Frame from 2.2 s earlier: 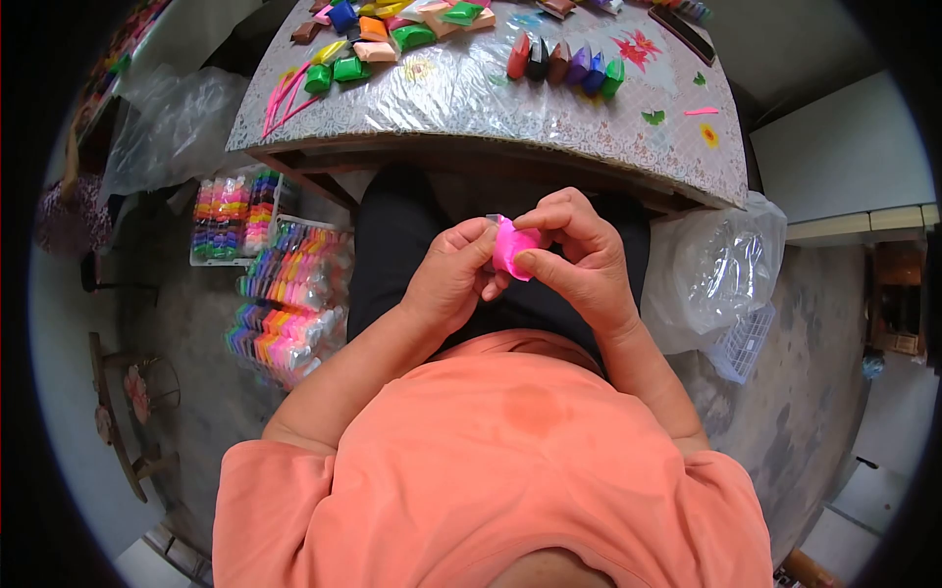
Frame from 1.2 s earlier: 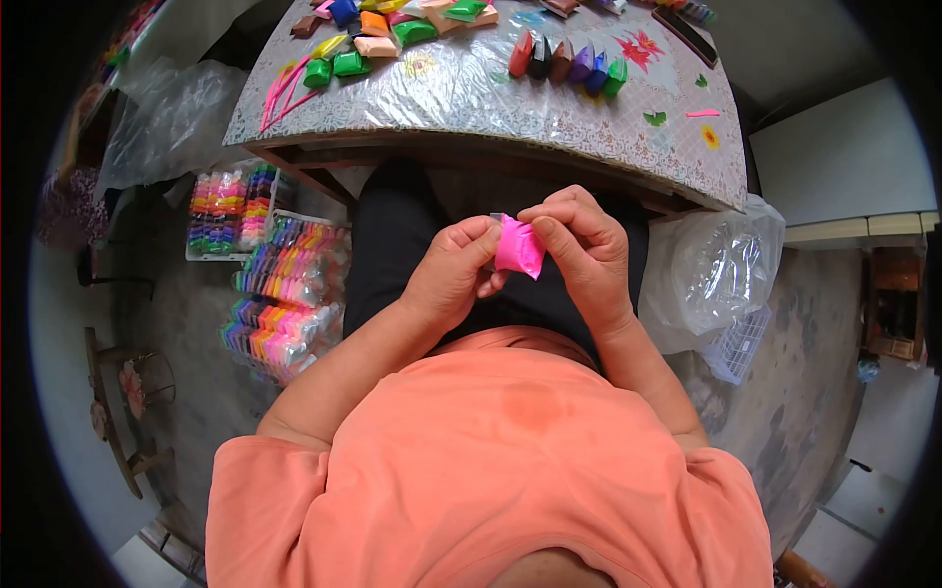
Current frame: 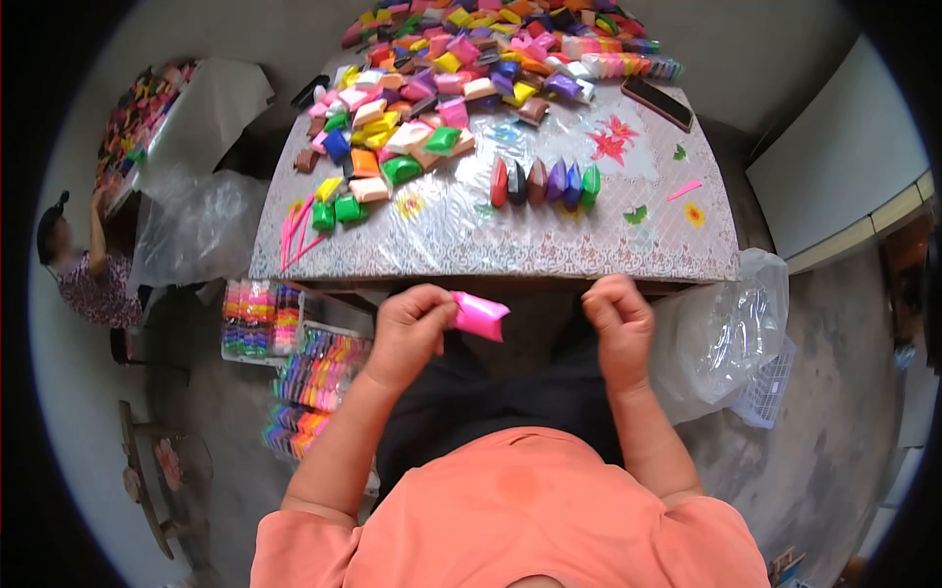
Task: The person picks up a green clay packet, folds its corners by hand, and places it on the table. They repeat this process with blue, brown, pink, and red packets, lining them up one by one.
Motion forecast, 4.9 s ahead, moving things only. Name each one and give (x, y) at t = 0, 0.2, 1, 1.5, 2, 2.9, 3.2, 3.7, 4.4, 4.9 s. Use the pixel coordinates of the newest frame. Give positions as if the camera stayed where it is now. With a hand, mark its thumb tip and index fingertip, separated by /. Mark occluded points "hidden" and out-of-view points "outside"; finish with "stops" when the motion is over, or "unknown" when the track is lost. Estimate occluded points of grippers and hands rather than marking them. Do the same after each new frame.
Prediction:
hot pink clay packet: (478, 315) (464, 233) (482, 184) (478, 181) (478, 181) (480, 188) stops
left hand: (455, 306)/(458, 308) (434, 219)/(442, 215) (464, 185)/(478, 179) (453, 190)/(461, 166) (482, 206)/(480, 164) (465, 176)/(485, 165) (472, 177)/(485, 171) (474, 174)/(485, 176) (435, 220)/(438, 209) (434, 220)/(438, 211)
right hand: (584, 300)/(588, 301) (649, 230)/(649, 233) (630, 223)/(631, 221) (630, 225)/(632, 222) (630, 225)/(630, 223) (630, 225)/(631, 223) (630, 225)/(631, 224) (631, 224)/(631, 222) (631, 226)/(631, 224) (639, 229)/(633, 222)

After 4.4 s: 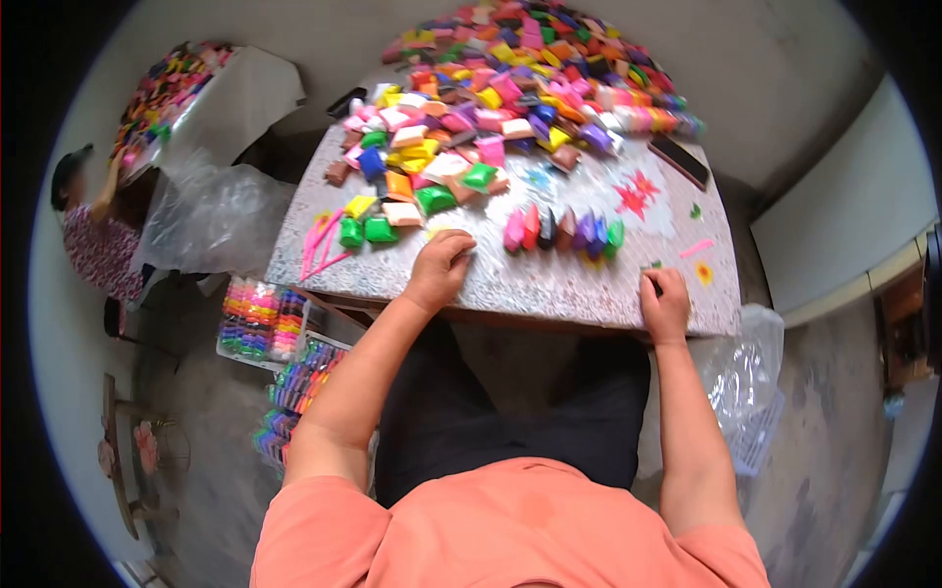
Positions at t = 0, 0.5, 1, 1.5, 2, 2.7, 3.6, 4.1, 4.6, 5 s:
light pink clay packet: (395, 118) (395, 118) (395, 118) (378, 131) (374, 142) (364, 126) (500, 372) (521, 432) stops
left hand: (467, 254)/(471, 244) (466, 254)/(471, 246) (419, 149)/(419, 127) (414, 162)/(416, 142) (379, 160)/(366, 146) (377, 133)/(368, 124) (466, 357)/(484, 362) (493, 407)/(502, 411) (493, 405)/(494, 415) (489, 402)/(490, 412)
right hand: (648, 280)/(648, 278) (654, 283)/(649, 276) (654, 282)/(650, 275) (654, 281)/(650, 276) (654, 281)/(650, 276) (654, 280)/(650, 275) (606, 361)/(601, 351) (545, 441)/(540, 424) (557, 419)/(548, 421) (542, 427)/(538, 416)

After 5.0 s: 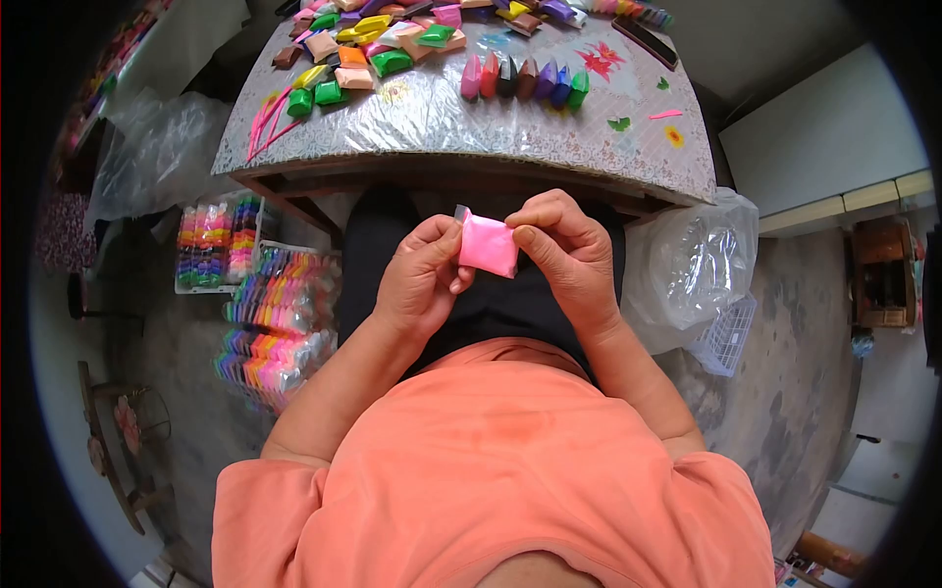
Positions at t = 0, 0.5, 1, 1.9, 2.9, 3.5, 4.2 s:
light pink clay packet: (489, 245) (505, 239) (501, 210) (499, 215) (510, 217) (510, 223) (517, 234)
left hand: (453, 220)/(456, 234) (470, 225)/(472, 242) (462, 212)/(465, 230) (469, 215)/(470, 232) (474, 219)/(488, 212) (478, 223)/(486, 228) (492, 228)/(494, 237)
right hand: (520, 235)/(514, 221) (535, 221)/(534, 226) (520, 244)/(535, 201) (523, 232)/(535, 222) (518, 246)/(526, 208) (522, 241)/(531, 229) (535, 231)/(530, 216)

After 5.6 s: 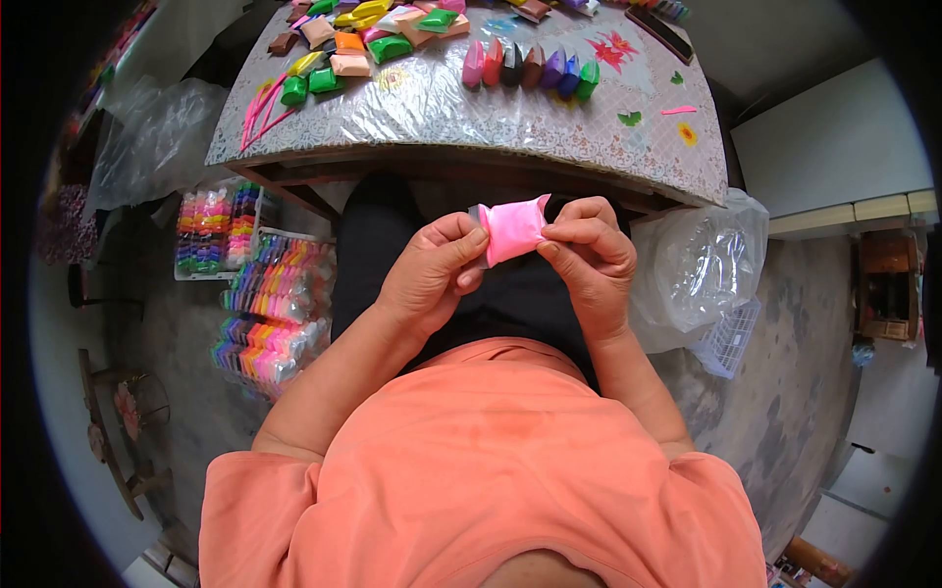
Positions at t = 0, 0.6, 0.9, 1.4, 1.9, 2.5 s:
light pink clay packet: (514, 229) (471, 150) (440, 119) (437, 54) (457, 60) (453, 57)
left hand: (481, 225)/(474, 242) (437, 167)/(439, 158) (398, 126)/(410, 115) (402, 49)/(417, 43) (434, 46)/(451, 47) (463, 80)/(456, 35)
right hand: (535, 253)/(544, 236) (598, 169)/(602, 168) (599, 120)/(602, 118) stops

